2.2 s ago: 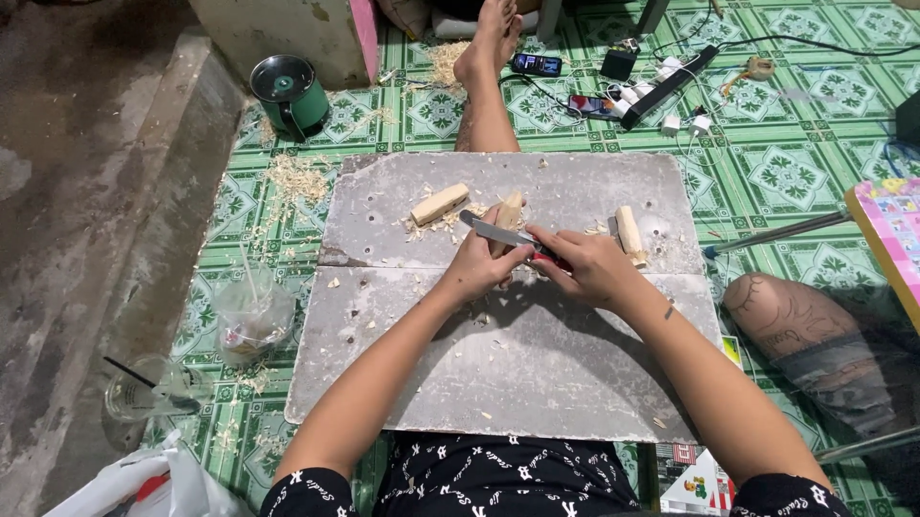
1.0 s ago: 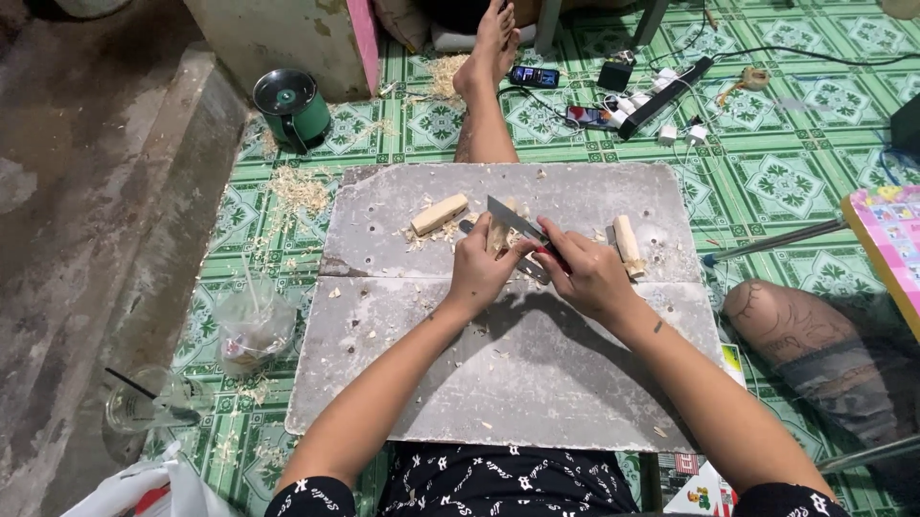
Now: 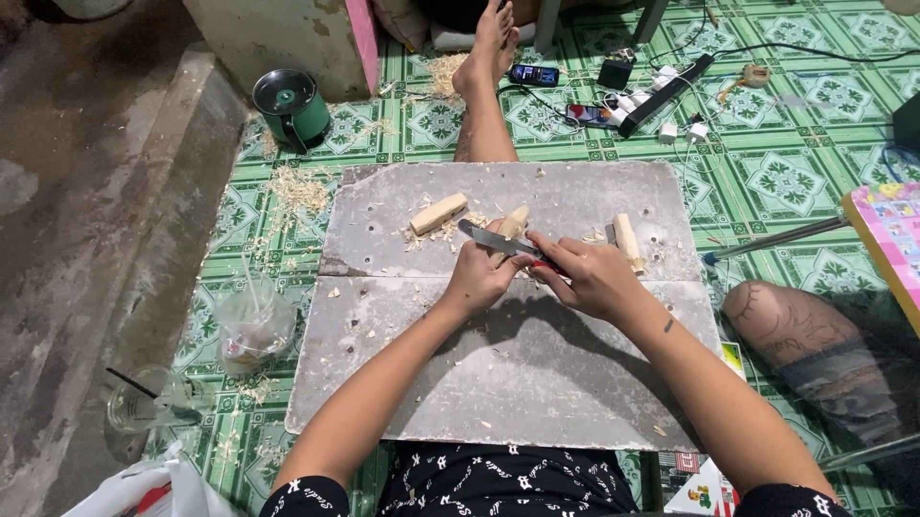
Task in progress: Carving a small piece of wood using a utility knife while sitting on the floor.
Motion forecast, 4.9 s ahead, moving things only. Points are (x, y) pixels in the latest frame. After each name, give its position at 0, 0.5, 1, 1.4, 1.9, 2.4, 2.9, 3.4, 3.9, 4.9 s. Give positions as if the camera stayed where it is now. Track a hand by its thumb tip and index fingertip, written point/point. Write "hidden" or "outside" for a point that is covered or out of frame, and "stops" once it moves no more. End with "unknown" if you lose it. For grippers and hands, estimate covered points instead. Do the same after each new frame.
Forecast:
utility knife with red handle: (528, 253) (534, 232) (523, 245) (542, 235) (529, 258) (528, 256) (530, 249) (530, 253) (529, 257) (532, 236)
tapered wooden stick: (507, 231) (497, 234) (483, 225) (450, 214) (505, 235) (507, 233) (506, 233) (502, 234) (507, 234) (496, 233)
left hand: (541, 255)/(527, 222) (537, 236)/(520, 225) (522, 236)/(499, 224) (479, 211)/(463, 206) (532, 263)/(521, 233) (538, 258)/(523, 243) (538, 251)/(520, 251) (536, 256)/(517, 247) (543, 261)/(521, 243) (542, 243)/(514, 254)
right hand: (537, 268)/(530, 236) (540, 253)/(541, 220) (528, 266)/(526, 233) (543, 259)/(543, 226) (535, 274)/(526, 242) (534, 272)/(526, 241) (538, 269)/(533, 235) (535, 272)/(528, 237) (533, 274)/(527, 245) (536, 259)/(535, 226)

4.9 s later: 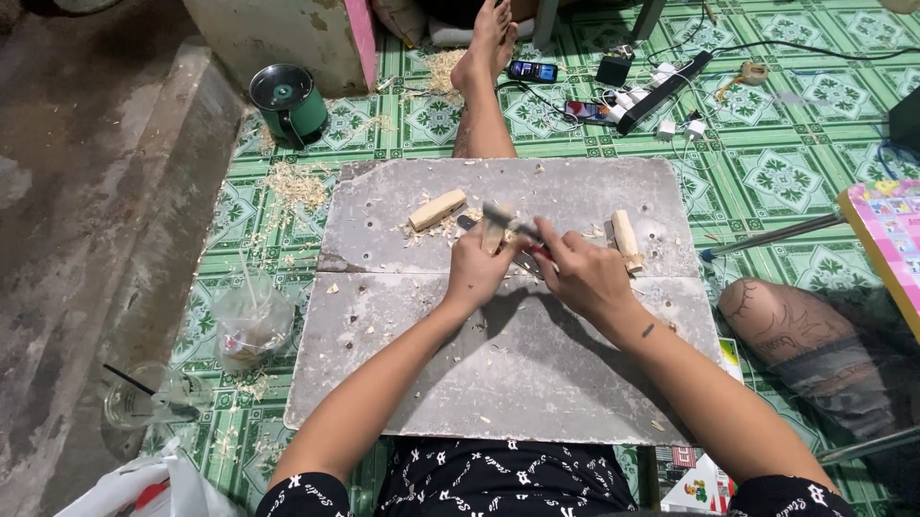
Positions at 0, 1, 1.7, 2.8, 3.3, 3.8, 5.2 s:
utility knife with red handle: (530, 233) (527, 241) (526, 246) (530, 240) (552, 230) (596, 212) (538, 240)
tapered wooden stick: (494, 230) (504, 231) (504, 229) (509, 232) (522, 250) (547, 227) (505, 235)
left hand: (541, 239)/(513, 251) (540, 245)/(511, 264) (534, 249)/(520, 246) (541, 246)/(522, 253) (538, 271)/(524, 263) (476, 236)/(501, 216) (503, 240)/(515, 234)
right hand: (535, 255)/(534, 222) (537, 263)/(530, 228) (534, 261)/(527, 230) (541, 263)/(532, 227) (528, 258)/(532, 225) (568, 223)/(571, 216) (537, 259)/(538, 235)

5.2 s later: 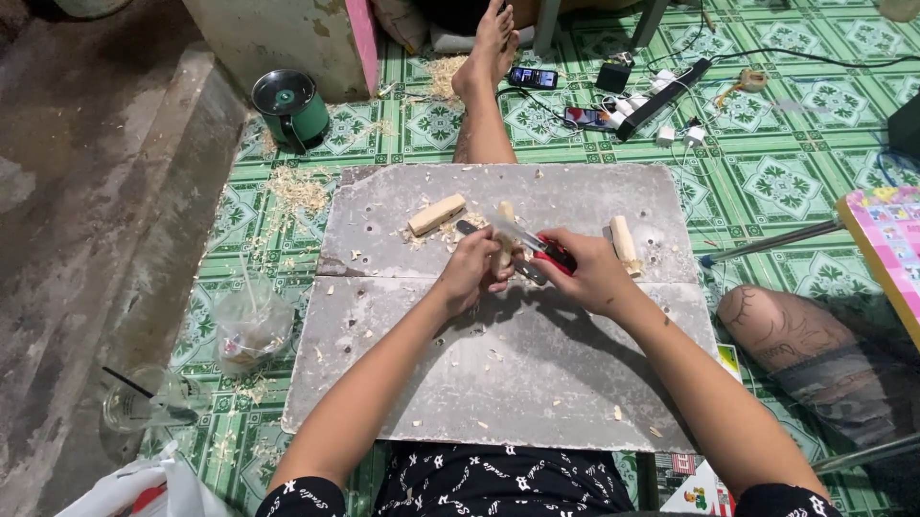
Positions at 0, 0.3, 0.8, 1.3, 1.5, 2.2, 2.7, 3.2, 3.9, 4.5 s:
utility knife with red handle: (536, 244) (525, 252) (520, 257) (521, 248) stops
left hand: (501, 244)/(513, 238) (511, 267)/(524, 223) (529, 266)/(518, 236) (532, 250)/(517, 231) (530, 252)/(515, 238) (533, 253)/(513, 246) (528, 258)/(518, 238) (536, 255)/(511, 248) (530, 261)/(517, 239) (529, 260)/(504, 256)

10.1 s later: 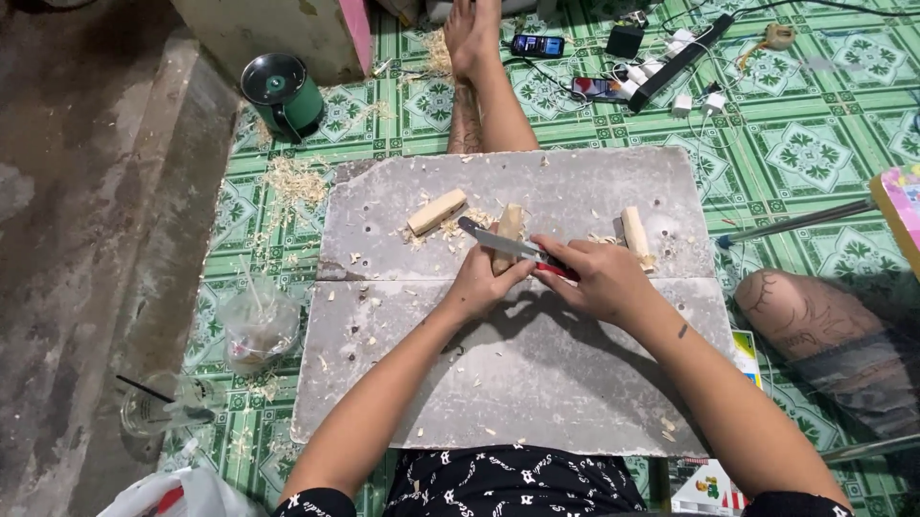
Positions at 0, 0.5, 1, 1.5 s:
utility knife with red handle: (532, 254) (531, 254) (525, 208) (510, 164)
tapered wooden stick: (507, 236) (509, 233) (502, 197) (481, 156)
left hand: (530, 261)/(517, 232) (542, 253)/(517, 244) (538, 206)/(511, 220) (515, 166)/(489, 180)
right hand: (540, 273)/(534, 242) (539, 271)/(533, 241) (533, 225)/(529, 197) (516, 177)/(510, 150)

